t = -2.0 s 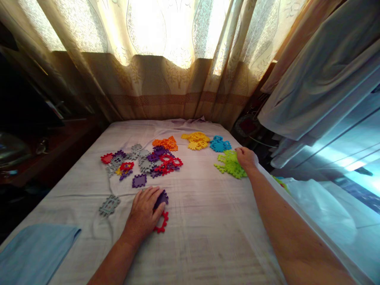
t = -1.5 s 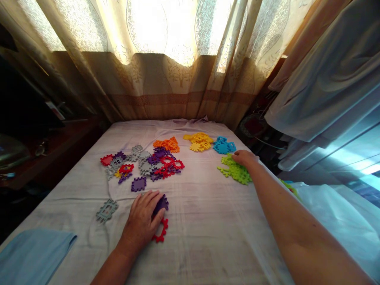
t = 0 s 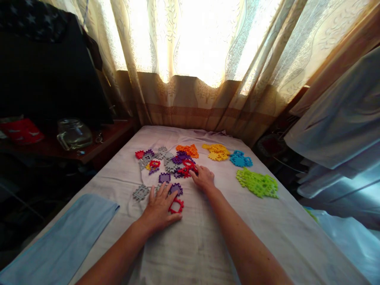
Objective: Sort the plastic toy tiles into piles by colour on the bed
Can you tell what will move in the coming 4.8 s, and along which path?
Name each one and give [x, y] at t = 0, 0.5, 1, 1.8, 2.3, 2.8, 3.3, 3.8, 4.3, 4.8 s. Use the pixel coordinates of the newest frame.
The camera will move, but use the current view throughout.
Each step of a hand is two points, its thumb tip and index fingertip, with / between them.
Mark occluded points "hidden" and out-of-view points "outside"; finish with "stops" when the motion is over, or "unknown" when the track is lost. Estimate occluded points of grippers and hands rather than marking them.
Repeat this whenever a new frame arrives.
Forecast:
red square frame tile: [176, 207] [176, 207] [176, 207] [176, 207] [176, 216] [174, 213] stops
red square frame tile: [192, 170] [185, 169] [185, 169] [192, 182] [196, 190] [197, 189] [213, 185] stops
red triangle tile: hidden [174, 198] [174, 198] [174, 198] [174, 198] [174, 198] [174, 198] [174, 198] [174, 197] [211, 179]
red square frame tile: [154, 165] [154, 165] [152, 177] [146, 192] hidden hidden hidden hidden hidden hidden
solid red square tile: [140, 154] hidden hidden [142, 171] stops
purple square frame tile: hidden [181, 153] [183, 155] [183, 168] stops
left hand: [179, 216]/[178, 193] [153, 157]/[147, 149] [162, 155]/[161, 160] [167, 176]/[166, 169] [180, 224]/[179, 199] [165, 207]/[167, 198] [162, 205]/[165, 198] [155, 197]/[158, 193] stops
right hand: [190, 171]/[194, 167] [181, 156]/[182, 152] [173, 163]/[171, 163] [179, 173]/[177, 171] [202, 190]/[198, 187] [196, 195]/[197, 187] [212, 189]/[217, 182] [178, 205]/[177, 202] [177, 206]/[177, 204] [211, 184]/[212, 185]

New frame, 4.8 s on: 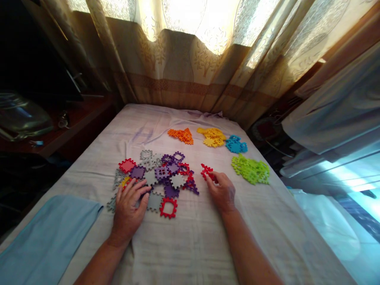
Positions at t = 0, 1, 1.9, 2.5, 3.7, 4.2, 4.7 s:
red square frame tile: [168, 208] [167, 209] [209, 175] [208, 177] hidden hidden hidden
red triangle tile: hidden [188, 183] [188, 183] [183, 187] [205, 175] [209, 175] [210, 177]
purple triangle tile: hidden hidden [193, 188] [165, 209] [168, 211] stops
solid grey square tile: [154, 202] [154, 202] [154, 202] [152, 215] [150, 218] stops
left hand: [146, 195]/[149, 189] [127, 187]/[127, 178] [142, 194]/[139, 182] [146, 198]/[145, 186] [143, 196]/[145, 187] stops
right hand: [207, 175]/[207, 174] [168, 220]/[170, 202] [208, 179]/[213, 176] [169, 213]/[168, 204] [201, 182]/[205, 176] [208, 178]/[214, 174] [162, 181]/[165, 168]

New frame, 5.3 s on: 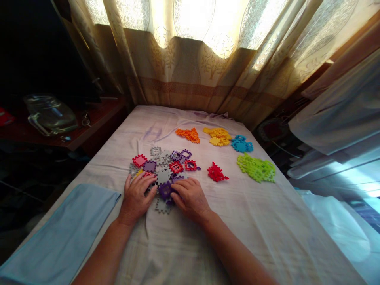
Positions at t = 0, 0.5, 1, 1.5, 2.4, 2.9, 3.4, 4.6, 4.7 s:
red square frame tile: [190, 165] [188, 166] [214, 161] [220, 167] [220, 167] hidden hidden hidden hidden
red window tile: [176, 167] [176, 167] [176, 167] [176, 167] [175, 167] [204, 161] [216, 169] hidden hidden
red square frame tile: hidden hidden [148, 176] [148, 177] [147, 178] [147, 179] [148, 178] [193, 167] [205, 164]
left hand: [155, 187]/[156, 180] [154, 185]/[155, 180] [140, 178]/[142, 174] [141, 177]/[143, 175] [138, 177]/[140, 172] [139, 177]/[141, 173] [146, 183]/[143, 177] [146, 180]/[144, 173] [145, 179]/[143, 173]
right hand: [172, 193]/[170, 187] [189, 171]/[189, 163] [213, 164]/[217, 157] [220, 169]/[223, 164] [176, 173]/[176, 173] [211, 159]/[208, 162] [225, 165]/[222, 165] [197, 168]/[194, 164] [209, 165]/[206, 161]

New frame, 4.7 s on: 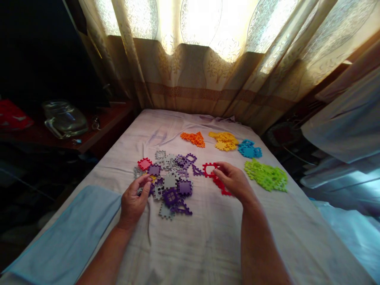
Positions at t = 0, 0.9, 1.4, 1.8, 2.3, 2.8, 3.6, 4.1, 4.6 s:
red square frame tile: [210, 169] [227, 181] hidden hidden hidden hidden hidden hidden hidden
solid red square tile: [145, 164] [145, 164] [140, 161] [167, 170] [214, 164] [221, 177] hidden hidden hidden
solid purple square tile: [185, 188] [185, 188] [185, 188] [185, 188] [185, 188] [185, 188] [185, 188] [184, 185] [174, 175]
purple triangle tile: [183, 209] [183, 209] [183, 209] [183, 209] [183, 209] [183, 209] [183, 209] [180, 197] [171, 185]
left hand: [149, 183]/[147, 176] [144, 175]/[140, 166] [142, 164]/[137, 155] [161, 170]/[157, 159] [175, 182]/[174, 170] [148, 190]/[149, 179] [157, 194]/[155, 180] [179, 200]/[180, 180] [147, 178]/[148, 172]
right hand: [214, 170]/[211, 166] [233, 175]/[229, 173] [227, 173]/[224, 172] [210, 173]/[206, 169] [218, 167]/[213, 164] [218, 185]/[222, 171] [214, 159]/[216, 152] [184, 163]/[182, 158] [197, 174]/[196, 167]

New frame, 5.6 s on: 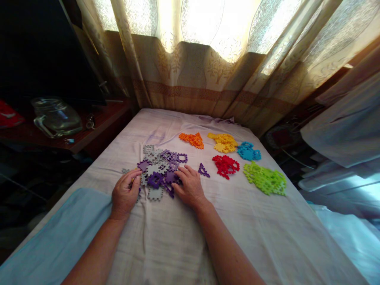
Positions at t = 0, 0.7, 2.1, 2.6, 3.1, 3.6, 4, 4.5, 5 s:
solid purple square tile: [171, 177] [204, 169] [203, 170] hidden hidden hidden hidden hidden hidden
purple triangle tile: [169, 189] [169, 189] [169, 188] [204, 169] [205, 170] [205, 174] hidden hidden hidden
solid purple square tile: hidden hidden hidden [178, 179] [178, 179] [177, 180] [203, 168] stops
left hand: [138, 177]/[141, 173] [139, 176]/[142, 174] [138, 176]/[141, 173] [138, 177]/[141, 173] [137, 177]/[140, 173] [138, 177]/[141, 173] [138, 176]/[141, 173] [138, 176]/[141, 173] [120, 172]/[122, 167]
right hand: [174, 184]/[173, 174] [205, 174]/[208, 168] [166, 194]/[167, 186] [203, 173]/[205, 169] [204, 174]/[207, 170] [177, 186]/[177, 177] [202, 172]/[204, 167] [205, 172]/[207, 168] [160, 179]/[163, 177]

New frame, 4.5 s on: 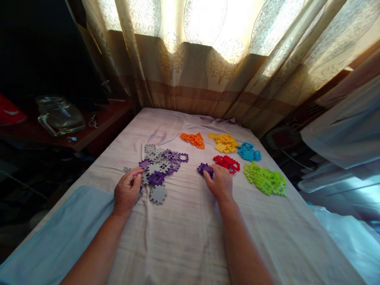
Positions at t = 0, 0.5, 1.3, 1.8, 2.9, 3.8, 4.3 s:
purple window tile: [156, 179] [156, 178] [158, 180] [204, 169] [205, 172] hidden hidden
small purple tile: hidden [134, 187] [134, 187] [134, 187] [139, 191] [202, 162] [206, 172]
left hand: [139, 175]/[143, 172] [122, 171]/[124, 166] [127, 171]/[127, 166] [127, 171]/[127, 166] [106, 169]/[120, 162] [145, 175]/[143, 165] [169, 180]/[168, 167]
right hand: [206, 171]/[208, 168] [162, 178]/[164, 176] [162, 181]/[163, 176] [209, 169]/[207, 169] [139, 196]/[138, 184] [200, 163]/[202, 161] [211, 166]/[214, 166]

